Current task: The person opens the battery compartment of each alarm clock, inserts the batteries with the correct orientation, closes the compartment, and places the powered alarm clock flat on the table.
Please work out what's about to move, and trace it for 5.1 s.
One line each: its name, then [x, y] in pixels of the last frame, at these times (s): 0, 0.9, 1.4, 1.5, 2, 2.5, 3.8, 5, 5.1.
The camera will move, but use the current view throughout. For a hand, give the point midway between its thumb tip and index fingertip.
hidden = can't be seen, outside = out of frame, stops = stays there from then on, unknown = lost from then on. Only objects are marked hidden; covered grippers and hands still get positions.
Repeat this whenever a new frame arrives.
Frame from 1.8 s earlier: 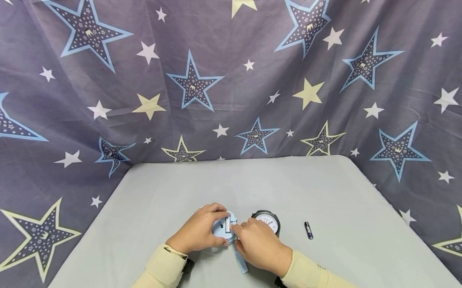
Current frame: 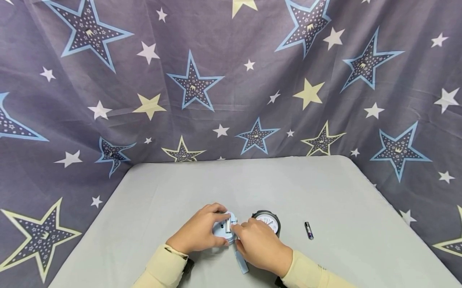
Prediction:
light blue battery cover: [242, 262] [242, 262] [242, 262] [242, 262] [242, 262] [243, 261] [236, 228] [229, 226] [229, 226]
right hand: [228, 233] [229, 233] [236, 242] [237, 249] [236, 266] [236, 267] [230, 231] [222, 225] [221, 226]

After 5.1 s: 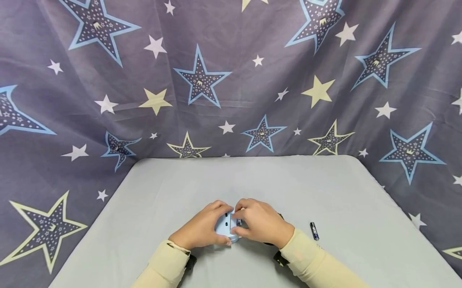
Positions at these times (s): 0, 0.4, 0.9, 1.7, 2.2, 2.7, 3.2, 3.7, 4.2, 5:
right hand: [226, 224] [224, 221] [225, 220] [225, 221] [225, 221] [227, 223] [227, 223] [228, 221] [235, 218] [234, 218]

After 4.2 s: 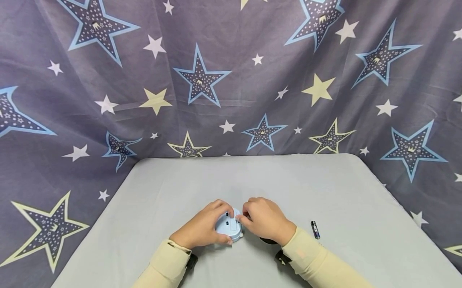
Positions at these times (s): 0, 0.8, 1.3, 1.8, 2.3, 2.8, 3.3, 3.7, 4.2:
light blue square alarm clock: [229, 226] [229, 227] [228, 226] [227, 225] [226, 225] [227, 225] [228, 224] [225, 220] [222, 214]
left hand: [227, 228] [227, 228] [227, 228] [220, 223] [217, 222] [217, 223] [218, 221] [217, 215] [217, 207]
right hand: [236, 218] [234, 218] [234, 218] [243, 212] [255, 213] [258, 218] stops

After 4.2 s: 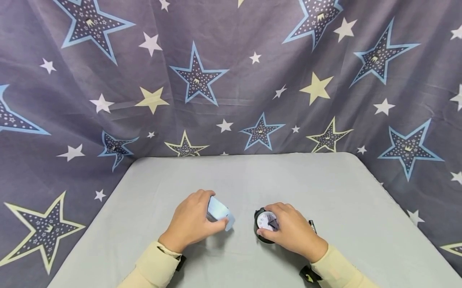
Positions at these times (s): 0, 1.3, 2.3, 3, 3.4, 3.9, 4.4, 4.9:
left hand: [215, 207] [213, 203] [213, 205] [213, 206] [216, 202] [235, 195] [261, 207] [272, 215]

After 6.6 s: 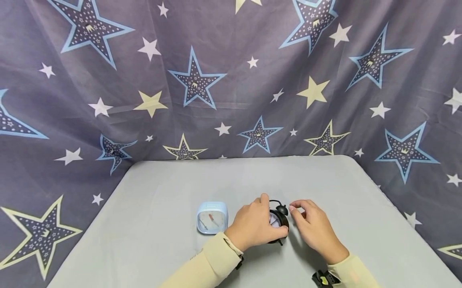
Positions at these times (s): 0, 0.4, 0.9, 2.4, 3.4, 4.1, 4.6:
black twin-bell alarm clock: [275, 221] [277, 221] [278, 222] [274, 229] [271, 229] stops
left hand: [269, 217] [271, 212] [271, 218] [263, 227] [259, 228] [259, 232] [259, 233]
right hand: [284, 205] [284, 205] [284, 205] [283, 209] [277, 225] [275, 228] [275, 230]

